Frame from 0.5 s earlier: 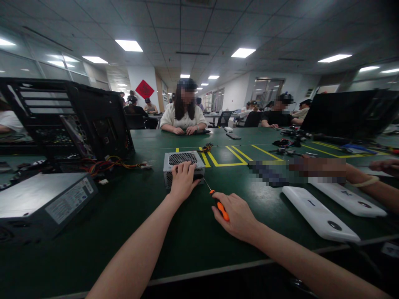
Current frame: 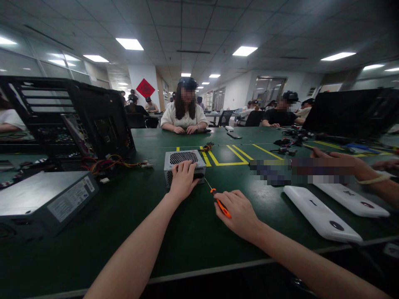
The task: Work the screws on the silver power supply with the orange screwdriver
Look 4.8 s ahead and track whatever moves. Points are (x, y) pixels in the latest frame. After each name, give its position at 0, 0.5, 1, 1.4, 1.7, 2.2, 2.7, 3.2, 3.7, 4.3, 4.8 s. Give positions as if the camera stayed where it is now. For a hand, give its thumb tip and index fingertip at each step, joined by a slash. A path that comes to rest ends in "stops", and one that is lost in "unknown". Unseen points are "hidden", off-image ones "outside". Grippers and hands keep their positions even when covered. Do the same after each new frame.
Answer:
right hand: (217, 204)/(213, 199) (217, 205)/(215, 202) (217, 204)/(214, 200) (215, 206)/(214, 198) (218, 208)/(214, 206) (218, 207)/(214, 204) (215, 211)/(212, 205) (218, 209)/(216, 208) (217, 209)/(214, 207) (213, 210)/(211, 202) (212, 211)/(211, 202)

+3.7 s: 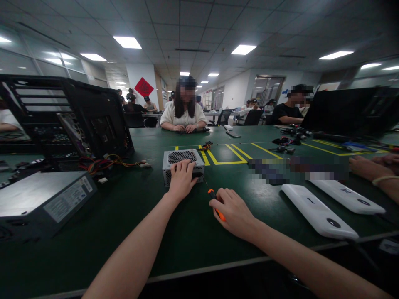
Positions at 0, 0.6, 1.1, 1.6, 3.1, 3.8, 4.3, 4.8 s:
orange and black screwdriver: (213, 197) (213, 197) (213, 198) (214, 196) (206, 193) (206, 192) (204, 196) (203, 194)
left hand: (196, 177)/(196, 163) (195, 177)/(196, 163) (195, 177)/(195, 163) (196, 176)/(196, 164) (199, 181)/(201, 180) (198, 179)/(202, 179) unknown
right hand: (216, 208)/(212, 206) (212, 208)/(209, 200) (210, 210)/(209, 201) (211, 208)/(210, 197) (205, 201)/(203, 197) (202, 201)/(202, 196) (199, 205)/(201, 199) (200, 204)/(201, 199)

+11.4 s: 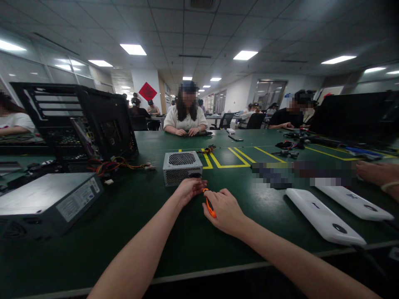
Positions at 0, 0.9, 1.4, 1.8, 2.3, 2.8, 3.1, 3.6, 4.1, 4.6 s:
orange and black screwdriver: (206, 197) (207, 196) (207, 196) (208, 196) (209, 197) (210, 194) (217, 188) (220, 188) (215, 195) (216, 201)
left hand: (200, 182)/(204, 180) (203, 182)/(206, 181) (204, 182)/(206, 181) (205, 182)/(206, 182) (204, 183)/(207, 182) (204, 184)/(207, 182) (201, 186)/(204, 182) (205, 194)/(204, 193) (199, 185)/(198, 183) (194, 178)/(194, 178)
right hand: (205, 205)/(205, 200) (208, 205)/(206, 202) (209, 206)/(206, 203) (208, 207)/(206, 203) (206, 205)/(206, 199) (211, 203)/(208, 198) (217, 196)/(215, 192) (220, 195)/(218, 190) (215, 201)/(214, 198) (217, 211)/(215, 207)

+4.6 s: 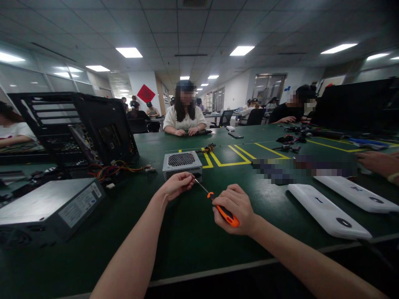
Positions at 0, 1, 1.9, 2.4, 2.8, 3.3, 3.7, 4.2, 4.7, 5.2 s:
orange and black screwdriver: (215, 201) (211, 193) stops
left hand: (193, 179)/(193, 178) (201, 186)/(202, 180) (202, 190)/(201, 182) (200, 185)/(203, 182) (199, 185)/(202, 180) (200, 180)/(201, 179) (200, 181)/(201, 179) (200, 181)/(201, 179) (199, 180)/(200, 179) (197, 181)/(198, 178)
right hand: (217, 210)/(215, 207) (210, 198)/(209, 195) (208, 201)/(208, 196) (208, 205)/(208, 203) (208, 206)/(207, 203) (206, 206)/(207, 201) (210, 204)/(208, 201) (209, 205)/(208, 202) (208, 204)/(208, 201) (206, 203)/(206, 198)

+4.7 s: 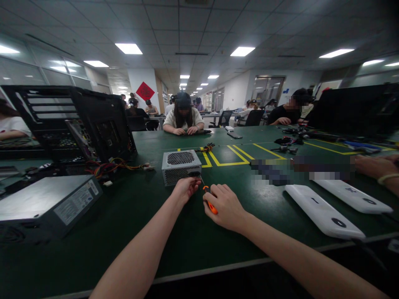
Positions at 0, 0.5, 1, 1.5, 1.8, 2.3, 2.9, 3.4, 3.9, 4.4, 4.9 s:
left hand: (198, 179)/(199, 178) (196, 180)/(196, 177) (196, 181)/(197, 178) (190, 166)/(197, 175) stops
right hand: (206, 203)/(206, 200) (205, 202)/(205, 197) (205, 202)/(204, 196) (200, 209)/(201, 201) (204, 203)/(203, 197) (206, 202)/(205, 198) stops

